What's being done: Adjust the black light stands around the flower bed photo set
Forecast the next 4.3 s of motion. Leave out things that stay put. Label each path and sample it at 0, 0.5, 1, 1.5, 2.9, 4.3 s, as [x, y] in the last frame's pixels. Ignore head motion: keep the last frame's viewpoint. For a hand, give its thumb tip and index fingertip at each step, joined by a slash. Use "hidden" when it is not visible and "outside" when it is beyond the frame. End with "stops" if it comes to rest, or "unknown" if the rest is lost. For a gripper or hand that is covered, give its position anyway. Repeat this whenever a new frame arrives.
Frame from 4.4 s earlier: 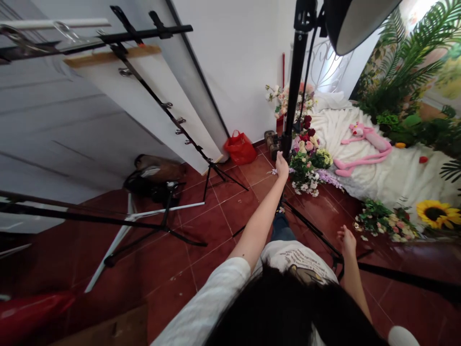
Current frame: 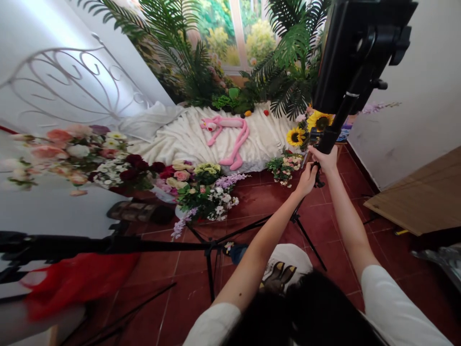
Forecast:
black light stand with red-striped LED light: [322, 152] [326, 145] [325, 150] [324, 154] [324, 155] [291, 198]

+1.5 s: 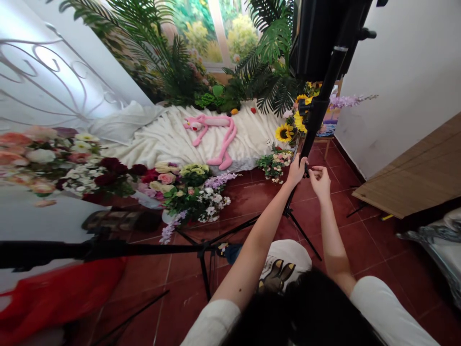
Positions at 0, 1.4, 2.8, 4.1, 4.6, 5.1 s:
black light stand with round reflector lamp: [104, 248] [104, 248] [104, 248] [38, 248] [34, 249] [46, 244]
black light stand with red-striped LED light: [308, 142] [308, 144] [288, 183] stops
right hand: [309, 171]/[313, 169] [309, 172]/[314, 174] [271, 190]/[273, 193] unknown

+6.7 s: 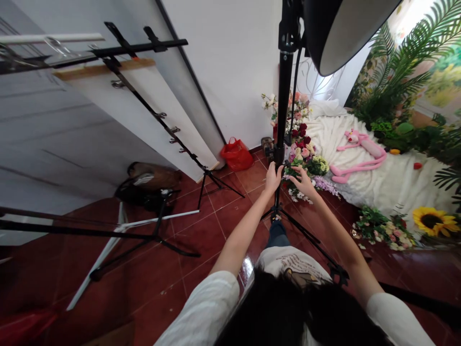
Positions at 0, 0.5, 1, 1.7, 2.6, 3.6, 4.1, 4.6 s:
black light stand with round reflector lamp: [279, 154] [279, 148] [280, 137] [280, 134] [279, 135] [279, 138] stops
left hand: [281, 166]/[280, 164] [283, 161]/[282, 157] [284, 152]/[282, 150] [284, 150]/[282, 147] [279, 151]/[285, 156] unknown
right hand: [289, 176]/[290, 168] [292, 179]/[293, 175] [287, 169]/[284, 163] [287, 160]/[284, 165] [286, 160]/[284, 163] [290, 160]/[286, 165] [289, 161]/[289, 168] [319, 210]/[316, 208]

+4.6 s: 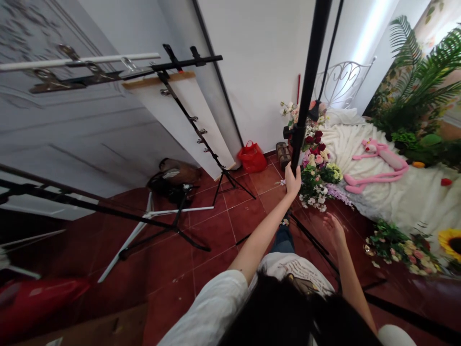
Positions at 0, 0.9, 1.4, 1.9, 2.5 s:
black light stand with round reflector lamp: [297, 144] [301, 181] stops
left hand: [298, 167]/[296, 164] outside outside outside outside
right hand: [331, 217]/[328, 215] outside/[405, 339] outside outside outside

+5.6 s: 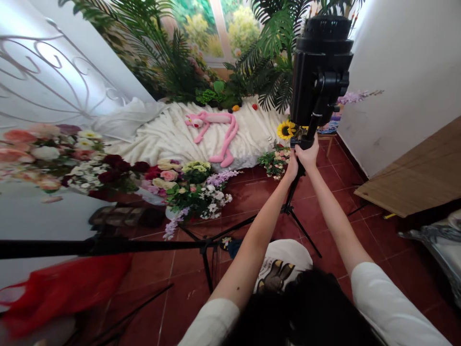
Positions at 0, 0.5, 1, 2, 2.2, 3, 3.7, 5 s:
black light stand with red-striped LED light: [304, 149] [304, 152] [303, 152] [305, 151] [305, 151] [305, 152] [304, 151] [273, 184]
right hand: [293, 141]/[302, 131] [293, 148]/[300, 144] [306, 172]/[313, 163] [310, 167]/[314, 176] [310, 168]/[316, 175] [308, 163]/[310, 171] [306, 170]/[311, 168] [247, 197]/[258, 199]

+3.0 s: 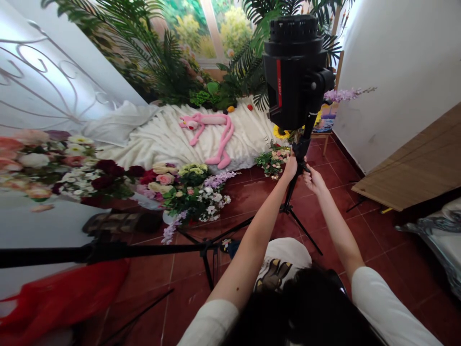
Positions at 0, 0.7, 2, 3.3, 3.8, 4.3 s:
black light stand with round reflector lamp: [101, 252] [101, 252] [101, 252] outside outside outside
black light stand with red-striped LED light: [302, 149] [301, 148] [272, 182] stops
left hand: [296, 147]/[304, 158] [296, 147]/[305, 157] [202, 225]/[210, 227] [38, 258]/[80, 245] stops
right hand: [305, 161]/[308, 169] [304, 167]/[309, 166] [246, 197]/[257, 198] [79, 234]/[110, 231] [83, 237]/[97, 235] [84, 237]/[93, 234]

